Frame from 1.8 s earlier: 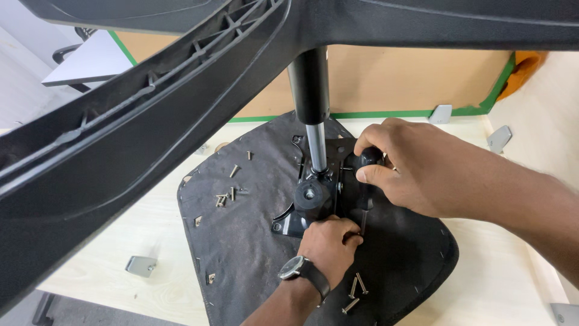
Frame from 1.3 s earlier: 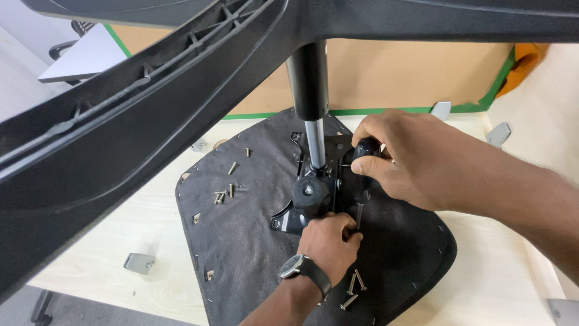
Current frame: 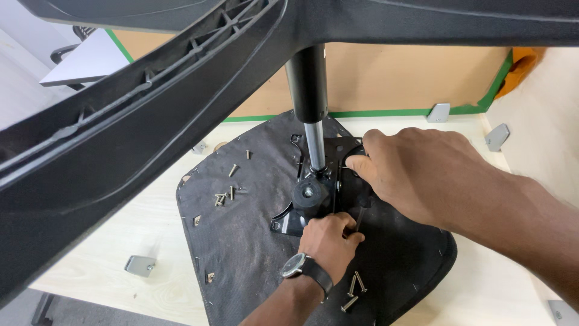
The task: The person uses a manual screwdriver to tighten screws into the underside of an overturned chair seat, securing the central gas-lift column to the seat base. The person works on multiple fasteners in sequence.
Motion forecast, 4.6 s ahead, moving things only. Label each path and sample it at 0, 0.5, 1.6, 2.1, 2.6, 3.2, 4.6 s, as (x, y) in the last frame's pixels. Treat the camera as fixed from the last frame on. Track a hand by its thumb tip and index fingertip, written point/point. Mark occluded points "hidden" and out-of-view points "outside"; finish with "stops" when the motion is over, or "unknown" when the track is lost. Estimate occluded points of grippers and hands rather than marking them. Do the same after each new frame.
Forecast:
black-handled screwdriver: (365, 188) (356, 205) (363, 188) (363, 185) (366, 191) (362, 192) (358, 209)
right hand: (360, 169)/(393, 164) (366, 191)/(386, 180) (352, 200)/(359, 179) (368, 199)/(367, 173) (361, 182)/(386, 161) (358, 198)/(377, 166) (390, 211)/(371, 203)

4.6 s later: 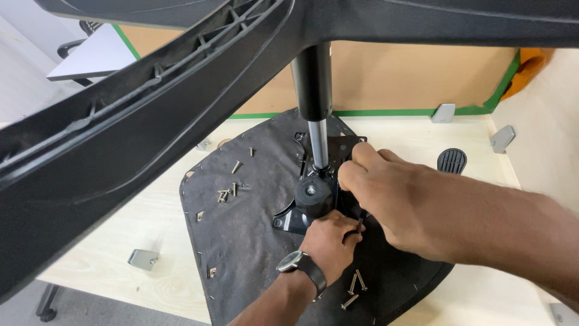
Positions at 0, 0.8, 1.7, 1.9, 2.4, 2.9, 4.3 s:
black-handled screwdriver: (361, 208) (372, 210) (373, 187) (370, 200) (368, 190) (377, 184) (379, 193)
right hand: (393, 211)/(374, 202) (373, 202)/(394, 177) (378, 188)/(371, 164) (383, 211)/(375, 188) (376, 200)/(375, 171) (377, 184)/(384, 154) (387, 209)/(371, 183)

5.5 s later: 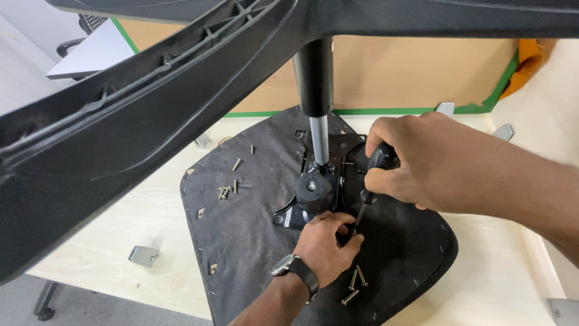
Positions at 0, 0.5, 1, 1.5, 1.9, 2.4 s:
silver screw: (355, 232) (355, 235) (356, 235) (352, 235) (357, 233) (356, 245)
left hand: (360, 240)/(352, 222) (357, 258)/(340, 245) (352, 259)/(333, 255) (352, 259)/(332, 255) (352, 261)/(331, 255) (347, 265)/(336, 240)
right hand: (379, 185)/(388, 160) (383, 197)/(389, 175) (374, 192)/(386, 167) (370, 194)/(382, 169) (381, 184)/(392, 162) (379, 184)/(402, 171)

